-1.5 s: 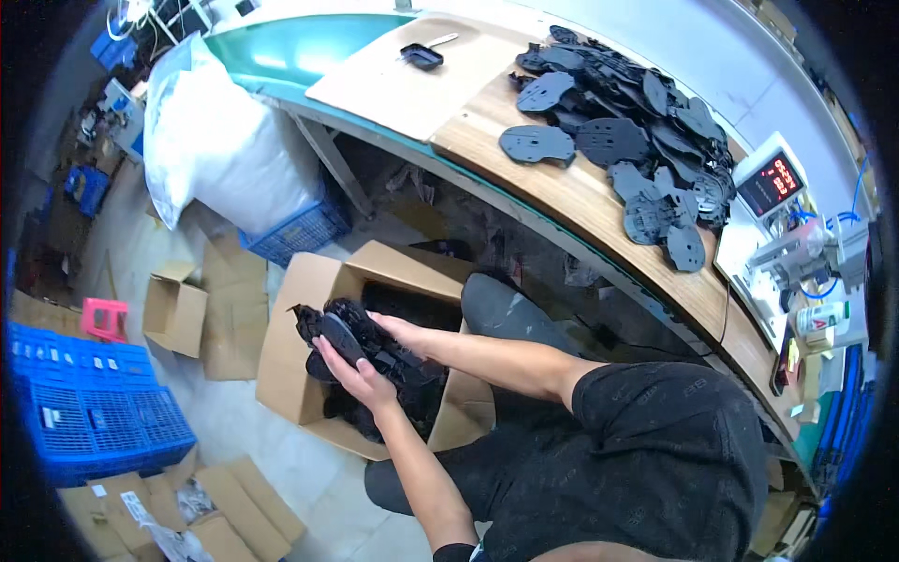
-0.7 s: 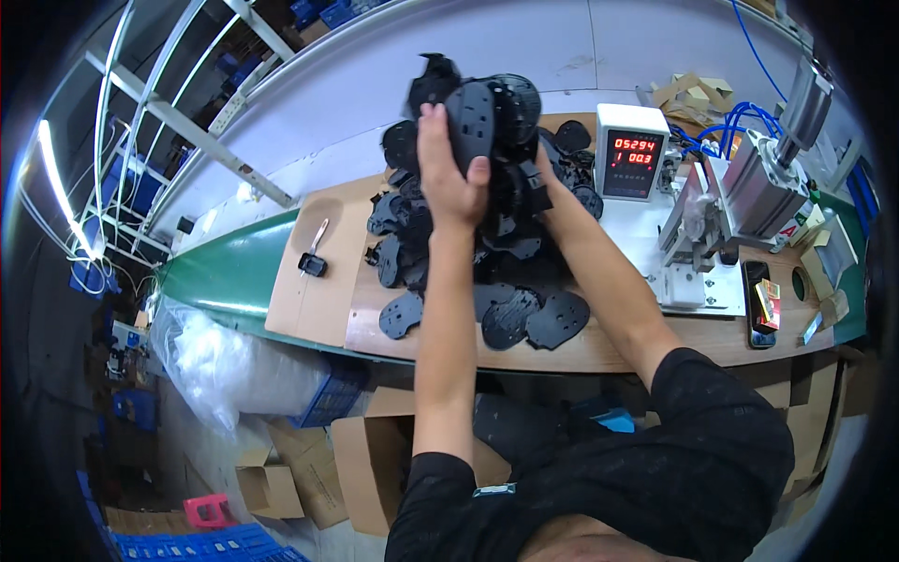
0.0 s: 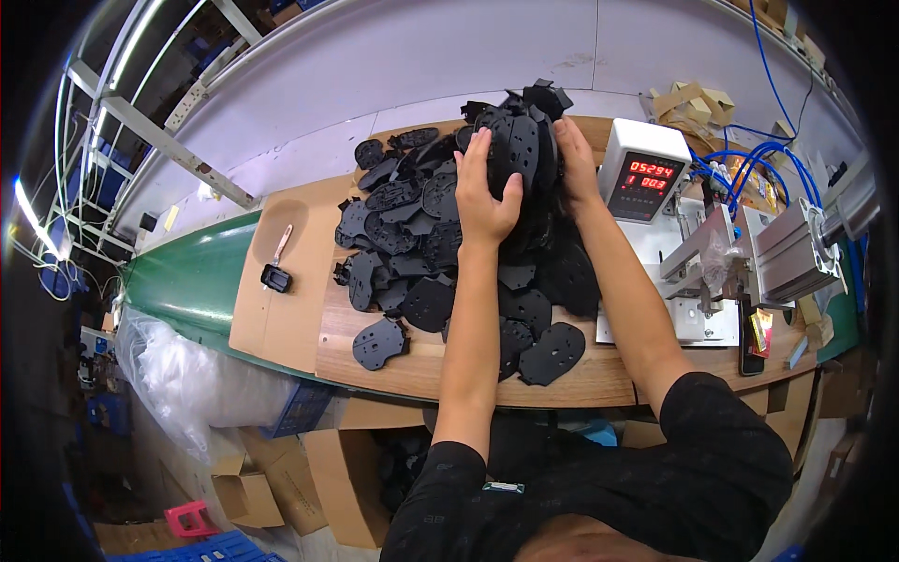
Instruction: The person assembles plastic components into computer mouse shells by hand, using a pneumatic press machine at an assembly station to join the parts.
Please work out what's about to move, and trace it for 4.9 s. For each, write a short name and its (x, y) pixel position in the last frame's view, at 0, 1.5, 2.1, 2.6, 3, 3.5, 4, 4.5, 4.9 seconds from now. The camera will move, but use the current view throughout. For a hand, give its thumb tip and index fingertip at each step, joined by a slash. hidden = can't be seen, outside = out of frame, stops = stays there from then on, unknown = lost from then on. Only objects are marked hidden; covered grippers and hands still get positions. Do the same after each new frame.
stack of black plastic plates: hidden hidden hidden hidden (467, 486) (456, 487) (427, 499) (375, 517) (337, 517)
left hand: (518, 177)/(490, 132) (463, 472)/(456, 464) (465, 520)/(460, 518) (459, 517)/(466, 528) (455, 498)/(462, 503) (448, 491)/(453, 501) (436, 494)/(420, 506) (389, 512)/(370, 522) (359, 506)/(327, 516)
right hand: (558, 120)/(540, 113) (554, 86)/(541, 79) (390, 479)/(385, 473) (424, 454)/(424, 430) (457, 482)/(442, 458) (458, 486)/(440, 463) (439, 494)/(435, 484) (392, 511)/(382, 498) (361, 503)/(339, 486)

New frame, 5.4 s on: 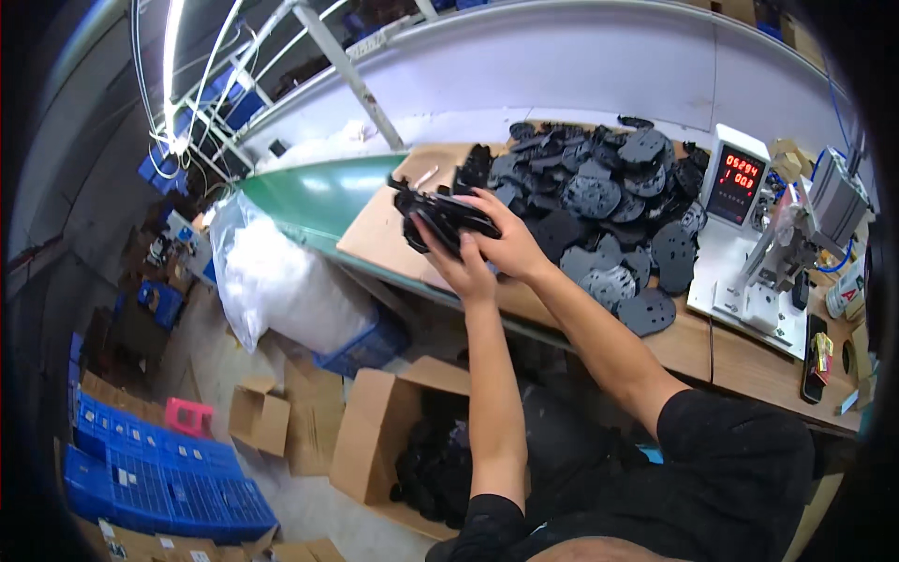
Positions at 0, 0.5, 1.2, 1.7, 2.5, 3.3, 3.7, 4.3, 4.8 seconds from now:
stack of black plastic plates: (447, 215) (491, 206) (490, 228) (487, 242) (476, 258) (463, 275) (456, 293) (451, 302) (459, 318)
black plastic mouse base plate: (495, 262) (495, 262) (495, 262) (495, 262) (429, 259) (421, 272) hidden hidden hidden
left hand: (466, 235)/(417, 215) (498, 224)/(463, 200) (496, 236)/(453, 217) (484, 243)/(470, 229) (442, 267)/(452, 258) (434, 275)/(417, 275) (432, 319)/(437, 293) (442, 310)/(445, 295) (457, 332)/(455, 309)
right hand: (469, 237)/(462, 200) (505, 219)/(511, 188) (507, 233)/(511, 201) (508, 238)/(509, 207) (484, 268)/(469, 240) (482, 286)/(471, 260) (485, 296)/(464, 280) (479, 300)/(452, 273) (467, 304)/(461, 280)

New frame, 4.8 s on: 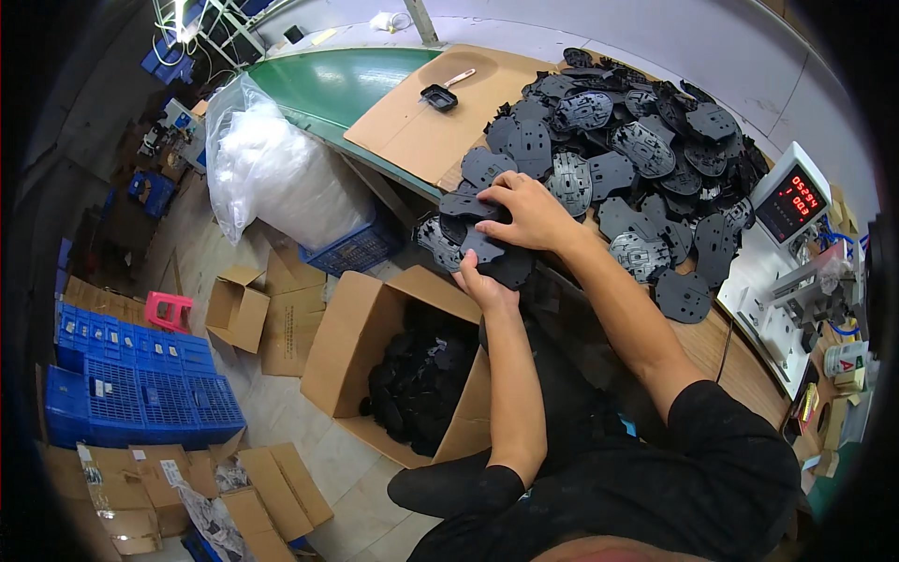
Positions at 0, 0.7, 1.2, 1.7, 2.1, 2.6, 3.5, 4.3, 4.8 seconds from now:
stack of black plastic plates: (473, 239) (479, 270) (479, 289) (472, 305) (466, 312) (460, 319) (430, 468) (456, 459) (449, 452)
open cardboard box of plastic parts: (407, 372) (407, 372) (407, 372) (407, 372) (407, 372) (407, 372) (401, 380) (370, 374) (353, 368)
black plastic mouse base plate: hidden (484, 192) (482, 215) (490, 201) (502, 199) (489, 168) (468, 394) (432, 380) (414, 363)
left hand: (466, 253)/(467, 226) (470, 291)/(476, 264) (472, 304)/(468, 283) (466, 321)/(464, 299) (459, 327)/(461, 305) (455, 335)/(457, 314) (425, 482)/(425, 463) (450, 476)/(450, 461) (444, 468)/(440, 453)
right hand: (485, 226)/(483, 196) (513, 178)/(506, 168) (503, 222)/(499, 197) (509, 205)/(502, 182) (526, 192)/(512, 175) (502, 185)/(494, 168) (472, 404)/(481, 401) (435, 388)/(447, 387) (417, 368)/(425, 372)

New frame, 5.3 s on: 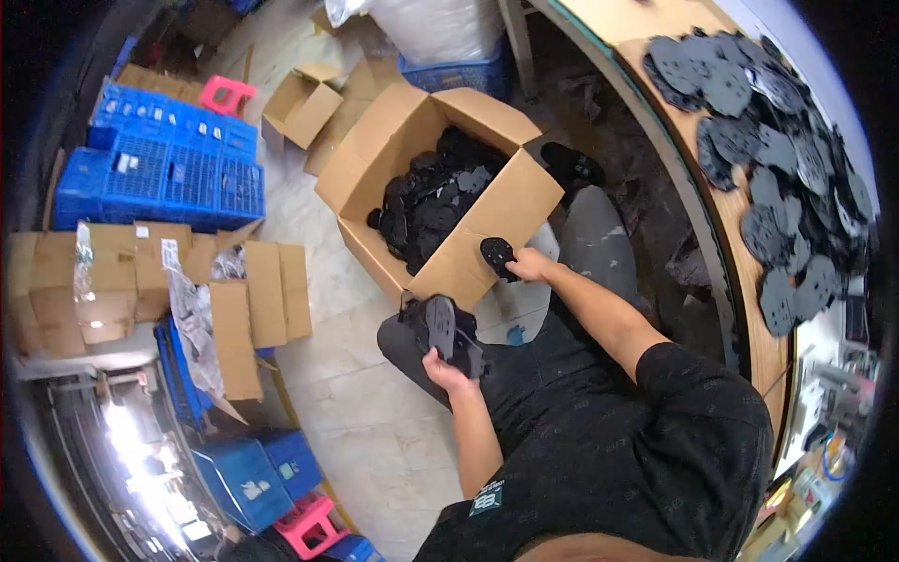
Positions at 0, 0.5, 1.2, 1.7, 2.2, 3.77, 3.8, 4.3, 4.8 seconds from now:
stack of black plastic plates: (444, 333) (518, 349) (557, 350) (557, 345) (561, 357) (633, 360) (630, 357) (612, 358) (615, 347)
black plastic mouse base plate: (499, 259) (602, 280) (787, 453) (782, 454) (777, 452) (781, 463) (781, 462) (801, 421) (805, 419)
left hand: (431, 347)/(439, 323) (487, 361)/(519, 334) (525, 352)/(562, 338) (526, 349)/(560, 335) (529, 342)/(570, 346) (627, 337)/(639, 347) (622, 335)/(633, 343) (604, 343)/(628, 332) (605, 334)/(626, 323)
right hand: (509, 267)/(513, 269) (620, 294)/(617, 267) (768, 473)/(783, 455) (769, 468)/(778, 458) (763, 460)/(773, 455) (758, 454)/(782, 465) (758, 453)/(783, 463) (774, 429)/(795, 421) (782, 430)/(802, 422)

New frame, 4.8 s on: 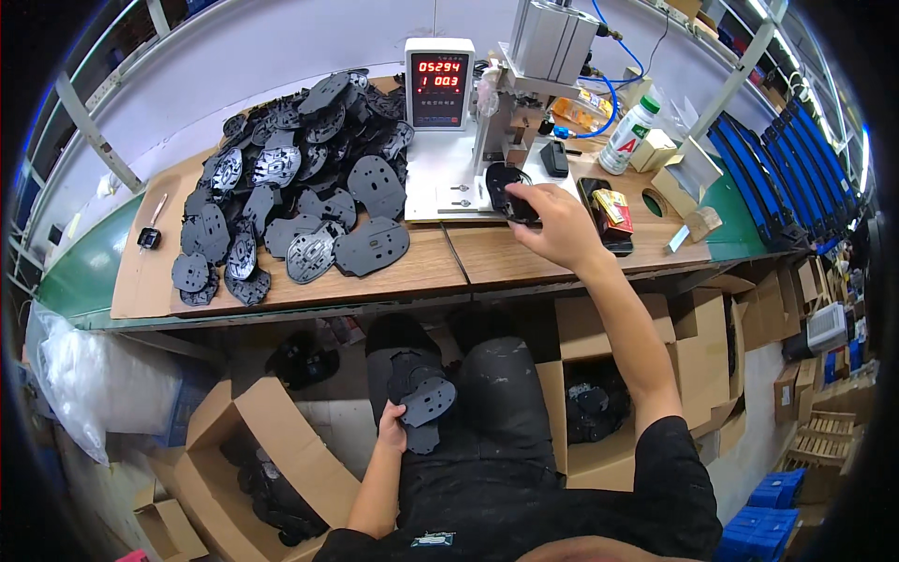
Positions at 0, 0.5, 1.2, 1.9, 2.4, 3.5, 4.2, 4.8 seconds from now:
black plastic mouse base plate: (511, 192) (504, 193) (507, 192) (507, 191) (507, 192) (626, 392) hidden hidden
black plastic mouse base plate: hidden hidden hidden hidden hidden hidden (445, 394) (549, 393)
left hand: (402, 408)/(404, 380) (399, 408)/(402, 380) (409, 406)/(415, 379) (409, 407)/(415, 379) (410, 406)/(416, 378) (399, 404)/(405, 381) (427, 412)/(425, 386) (428, 414)/(429, 385)
right hand: (516, 227)/(514, 196) (517, 231)/(519, 216) (517, 220)/(512, 204) (519, 219)/(510, 202) (519, 219)/(510, 200) (621, 392)/(637, 380) (466, 384)/(463, 373) (559, 394)/(570, 360)

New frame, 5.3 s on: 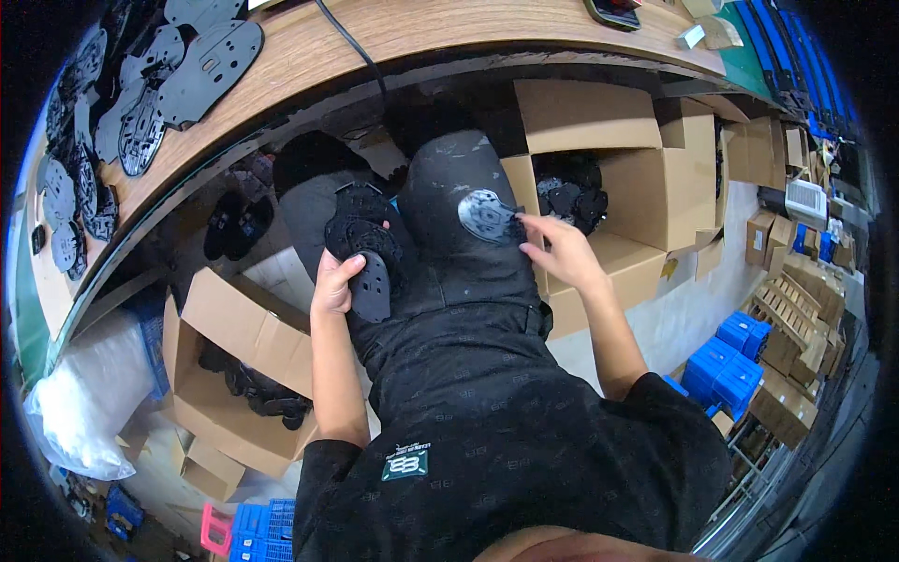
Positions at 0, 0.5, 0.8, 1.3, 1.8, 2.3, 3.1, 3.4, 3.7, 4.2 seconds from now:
stack of black plastic plates: (364, 253) (369, 254) (373, 252) (370, 251) (368, 246) (360, 249) (364, 299) (337, 252) (341, 239) (351, 227)
black plastic mouse base plate: (492, 218) (487, 193) (524, 66) outside outside outside outside outside outside outside
left hand: (365, 259)/(363, 216) (367, 257)/(367, 218) (373, 254)/(373, 216) (368, 252)/(370, 215) (367, 253)/(369, 213) (352, 263)/(367, 222) (347, 273)/(357, 250) (326, 254)/(341, 220) (341, 244)/(340, 206) (347, 227)/(338, 195)
right hand: (528, 245)/(523, 215) (502, 224)/(496, 192) (536, 93)/(528, 67) outside outside outside outside outside outside outside

